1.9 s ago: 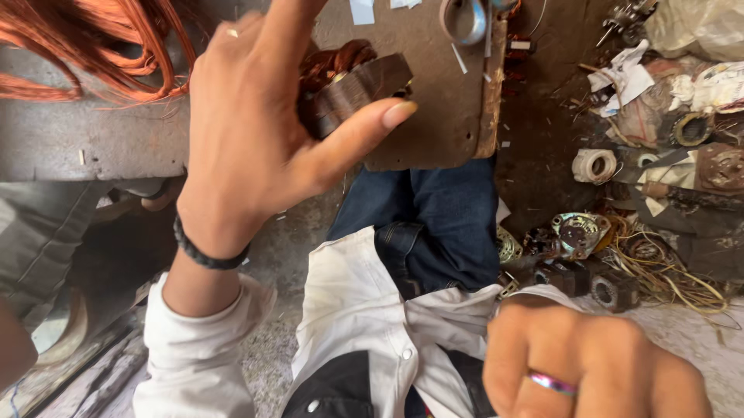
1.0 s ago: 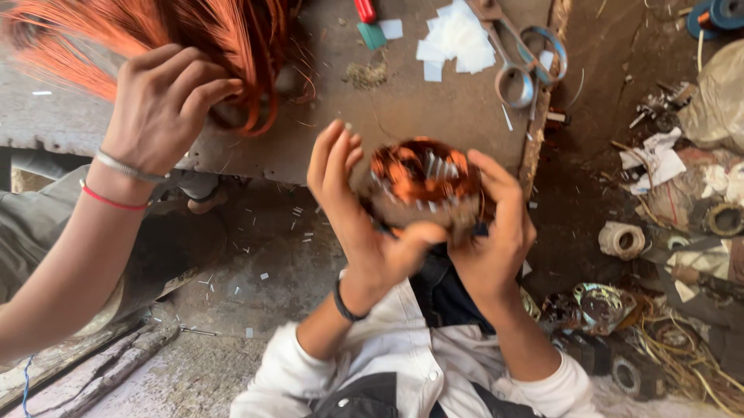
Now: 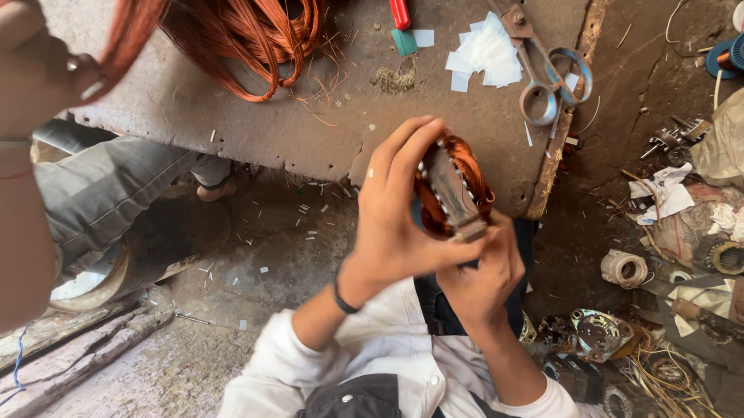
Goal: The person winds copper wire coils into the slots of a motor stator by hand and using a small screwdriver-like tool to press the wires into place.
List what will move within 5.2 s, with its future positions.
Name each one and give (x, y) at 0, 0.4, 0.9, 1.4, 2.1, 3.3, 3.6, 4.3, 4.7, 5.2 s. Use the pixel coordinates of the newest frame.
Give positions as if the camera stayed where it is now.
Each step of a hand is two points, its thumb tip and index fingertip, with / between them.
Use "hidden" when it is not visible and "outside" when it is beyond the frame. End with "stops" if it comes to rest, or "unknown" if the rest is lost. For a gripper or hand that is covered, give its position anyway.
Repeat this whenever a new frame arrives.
motor stator with copper windings: (452, 189) (414, 169) (433, 171) (442, 171) (447, 170) (440, 172) (422, 181) (410, 174) stops
left hand: (488, 233)/(432, 124) (413, 229)/(446, 110) (422, 236)/(382, 148) (413, 222)/(422, 153) (375, 238)/(383, 155) (406, 228)/(417, 157) (390, 227)/(405, 171) (353, 155)/(361, 141) (382, 170)/(397, 148) (393, 165)/(402, 145)
right hand: (442, 228)/(467, 215) (471, 216)/(471, 205) (466, 186)/(461, 179) (479, 176)/(479, 182) (478, 184)/(479, 191) (473, 176)/(473, 180) (460, 180)/(466, 182) (466, 195)/(477, 162) (446, 198)/(462, 155) (446, 187)/(448, 175)

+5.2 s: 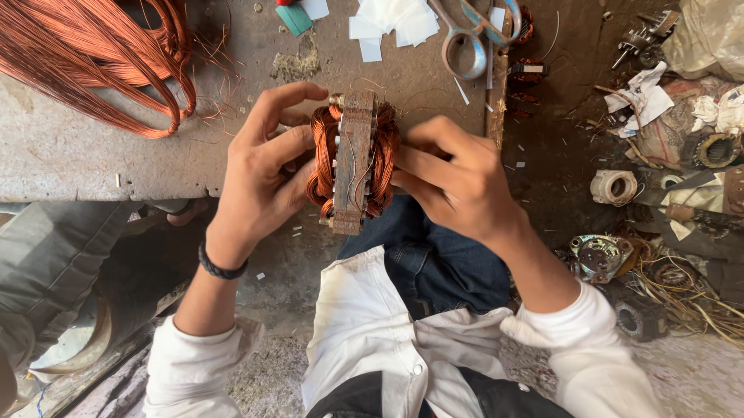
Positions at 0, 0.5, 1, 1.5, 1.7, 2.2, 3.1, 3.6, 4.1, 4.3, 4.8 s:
motor stator with copper windings: (352, 160) (350, 163) (341, 164) (333, 164) (330, 164) (331, 165) (325, 177) (315, 175) (331, 184) (318, 180) (341, 182)
left hand: (334, 156)/(336, 134) (325, 154)/(315, 159) (331, 155)/(334, 149) (346, 191)/(358, 144) (338, 179)/(346, 165) (321, 175)/(323, 162) (319, 166)/(317, 151) (313, 179)/(316, 144) (323, 171)/(319, 154) (325, 189)/(312, 153) (308, 176)/(309, 160)
right hand: (396, 166)/(393, 154) (411, 169)/(402, 158) (407, 174)/(380, 174) (400, 175)/(379, 171) (398, 174)/(373, 165) (383, 156)/(376, 153) (380, 157)/(392, 166) (375, 174)/(372, 161) (382, 170)/(389, 170) (381, 172)/(384, 167) (392, 174)/(398, 172)

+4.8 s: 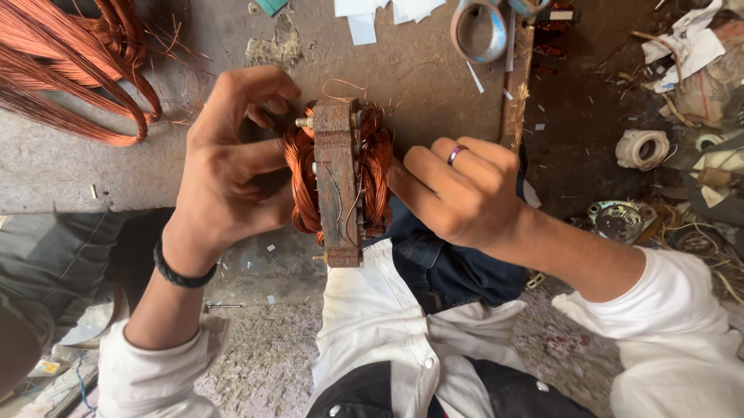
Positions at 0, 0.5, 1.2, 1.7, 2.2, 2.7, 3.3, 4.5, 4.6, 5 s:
motor stator with copper windings: (338, 179) (343, 164) (335, 158) (332, 163) (322, 177) (330, 183) (337, 177) (327, 158) (329, 154) (331, 149)
left hand: (302, 174)/(301, 157) (288, 189)/(288, 171) (307, 153)/(303, 142) (315, 160)/(305, 140) (308, 152)/(291, 143) (310, 163)/(306, 153) (310, 180)/(308, 158) (341, 238)/(320, 151) (335, 232)/(318, 147) (341, 212)/(316, 146)
right hand: (395, 168)/(402, 166) (404, 164)/(400, 165) (382, 159)/(384, 140) (385, 154)/(400, 154) (381, 162)/(397, 164) stops

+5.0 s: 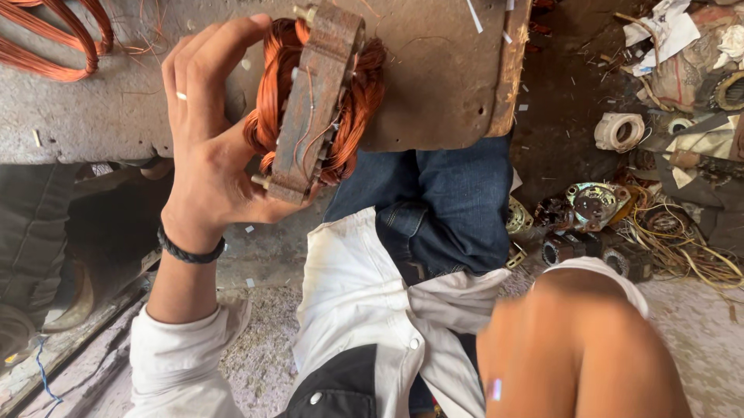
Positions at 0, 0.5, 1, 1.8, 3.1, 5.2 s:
motor stator with copper windings: (314, 102) (327, 100) (337, 100) (341, 99) (316, 77) outside
left hand: (325, 172)/(298, 98) (330, 172)/(307, 94) (337, 166)/(312, 100) (348, 196)/(292, 81) (301, 148)/(252, 56) outside
right hand: outside/(584, 376) (381, 122)/(392, 121) (372, 124)/(388, 120) (387, 115)/(399, 113) (353, 123)/(353, 108) (353, 59)/(344, 39)

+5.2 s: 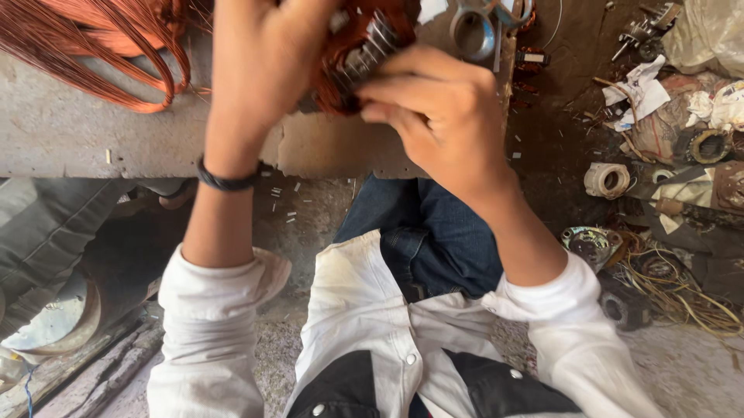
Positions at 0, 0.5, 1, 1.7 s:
motor stator with copper windings: (363, 49) (382, 54) (340, 88) (325, 114)
left hand: outside/(331, 6) (385, 19)/(380, 4) (321, 113)/(323, 33) (287, 144)/(294, 64)
right hand: (371, 103)/(365, 88) (424, 134)/(426, 117) (495, 280)/(499, 272) (494, 293)/(480, 276)

